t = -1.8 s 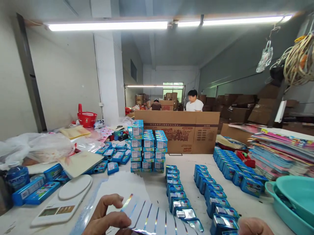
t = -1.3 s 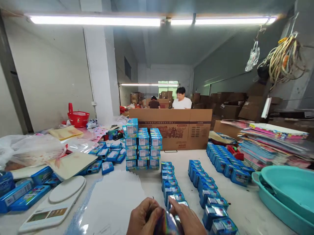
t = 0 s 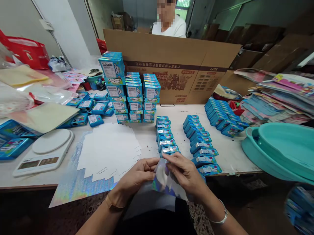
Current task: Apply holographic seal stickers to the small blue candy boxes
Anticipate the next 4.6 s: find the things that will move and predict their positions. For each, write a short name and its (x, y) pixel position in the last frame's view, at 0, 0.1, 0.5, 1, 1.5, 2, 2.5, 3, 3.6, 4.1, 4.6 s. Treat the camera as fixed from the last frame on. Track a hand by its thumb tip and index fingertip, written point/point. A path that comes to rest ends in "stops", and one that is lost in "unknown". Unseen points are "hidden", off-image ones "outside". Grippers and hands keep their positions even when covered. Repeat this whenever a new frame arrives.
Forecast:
holographic sticker sheet: (163, 183) (164, 186) (160, 188) (158, 194) (155, 193) (154, 192) (159, 199) (155, 199) (157, 200) (160, 198) (159, 187)
left hand: (163, 178)/(170, 169) (167, 171)/(169, 173) (165, 168)/(167, 173) (166, 176)/(160, 176) (162, 178)/(157, 174) (163, 178)/(160, 173) (165, 176)/(164, 177) (162, 176)/(163, 178) (161, 177)/(161, 180) (157, 176)/(159, 176) (141, 171)/(142, 171)
right hand: (169, 166)/(160, 156) (167, 168)/(158, 158) (167, 177)/(158, 170) (168, 182)/(161, 175) (170, 180)/(165, 173) (167, 183)/(164, 178) (170, 184)/(171, 170) (168, 191)/(161, 177) (169, 190)/(162, 180) (169, 183)/(161, 182) unknown

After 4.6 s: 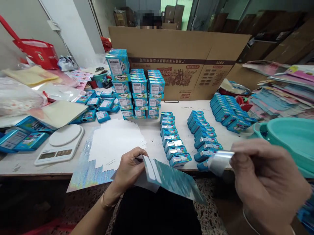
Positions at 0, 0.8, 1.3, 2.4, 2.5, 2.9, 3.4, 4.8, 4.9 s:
holographic sticker sheet: (164, 178) (165, 186) (113, 156) (116, 136) stops
holographic seal sticker: hidden (165, 144) (219, 109) (207, 126) (215, 141) (211, 124) (210, 125) (208, 128) (208, 128)
holographic seal sticker: hidden hidden (208, 145) (236, 160) (237, 155) (226, 142) (226, 136) hidden hidden
left hand: (147, 161)/(149, 161) (159, 166)/(157, 168) (122, 130)/(116, 129) (207, 121)/(204, 128) (203, 115)/(203, 125) (201, 112)/(205, 126) (200, 111)/(207, 129) (209, 123)/(202, 136) (208, 124)/(202, 136)

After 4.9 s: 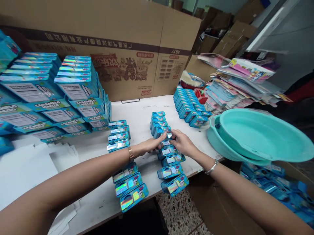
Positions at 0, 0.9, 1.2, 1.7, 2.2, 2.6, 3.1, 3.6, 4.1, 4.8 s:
holographic seal sticker: hidden hidden hidden hidden hidden hidden (164, 136) (161, 127) (160, 130) hidden
left hand: (166, 134)/(161, 148) (153, 121)/(160, 145) (161, 122)/(159, 143) (166, 124)/(161, 142) (164, 128)/(158, 145) (160, 138)/(161, 157) (152, 124)/(161, 141) (158, 129)/(155, 134) (157, 133)/(156, 136) (160, 143)/(158, 144)
right hand: (171, 142)/(166, 133) (170, 132)/(167, 119) (170, 132)/(164, 119) (169, 133)/(165, 123) (174, 128)/(174, 116) (164, 150)/(162, 123) (172, 131)/(174, 138) (165, 125)/(166, 128) (164, 127)/(165, 130) (167, 127)/(165, 120)

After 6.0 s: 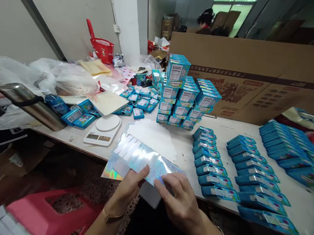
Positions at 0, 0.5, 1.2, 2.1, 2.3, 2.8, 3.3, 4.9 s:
holographic sticker sheet: (147, 163) (171, 168) (172, 165) (162, 164) stops
left hand: (146, 163)/(153, 156) (186, 177)/(183, 166) (179, 148)/(178, 145) (167, 146)/(166, 141) (168, 144)/(167, 139) (166, 143)/(169, 142) (167, 142)/(170, 142) (169, 143)/(171, 142)
right hand: (165, 190)/(156, 182) (185, 164)/(181, 154) (188, 156)/(184, 147) (183, 157)/(181, 147) (185, 158)/(183, 147) (180, 151)/(178, 145) (180, 152)/(178, 148) (176, 155)/(171, 148)

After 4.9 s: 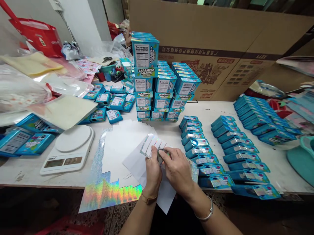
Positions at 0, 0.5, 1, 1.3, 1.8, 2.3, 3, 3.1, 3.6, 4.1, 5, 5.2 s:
holographic sticker sheet: (155, 162) (159, 160) (144, 157) (139, 151) stops
holographic seal sticker: hidden hidden (262, 137) (292, 149) (286, 141) (249, 123) (228, 127) (227, 127) (232, 127) hidden hidden hidden
holographic seal sticker: hidden hidden (289, 179) outside (297, 165) hidden hidden hidden hidden (269, 145) hidden hidden
holographic seal sticker: hidden hidden hidden hidden hidden (233, 111) (212, 111) (211, 110) (215, 107) (226, 102) (208, 114) (208, 116)
left hand: (154, 145)/(157, 143) (150, 145)/(154, 144) (140, 138)/(104, 133) (253, 157)/(234, 136) (278, 144)/(277, 148) (257, 121)/(234, 113) (228, 128)/(209, 114) (228, 128)/(209, 114) (229, 124)/(213, 111) (238, 123)/(223, 104) (226, 130)/(208, 118) (226, 130)/(206, 118)
right hand: (165, 158)/(158, 151) (176, 175)/(173, 180) (280, 140)/(260, 128) (304, 151)/(273, 134) (295, 144)/(277, 133) (257, 118)/(250, 113) (233, 125)/(231, 119) (233, 126)/(230, 119) (243, 117)/(240, 118) (245, 122)/(240, 121) (227, 128)/(230, 122) (228, 128)/(230, 125)

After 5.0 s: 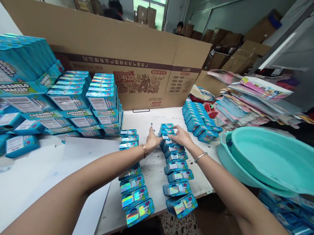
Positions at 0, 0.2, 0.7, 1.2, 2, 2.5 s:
holographic seal sticker: hidden hidden (190, 140) (180, 135) (165, 129) (164, 128)
holographic seal sticker: (151, 125) (152, 126) (155, 117) (158, 128) (160, 111) (155, 112)
left hand: (166, 139)/(153, 127) (166, 139)/(152, 128) (166, 122)/(158, 118) (176, 139)/(167, 129) (161, 131)/(160, 111) (159, 131)/(155, 115)
right hand: (168, 136)/(171, 129) (169, 136)/(172, 133) (181, 113)/(177, 119) (179, 112)/(175, 119) (166, 128)/(168, 131) (166, 127)/(165, 125)

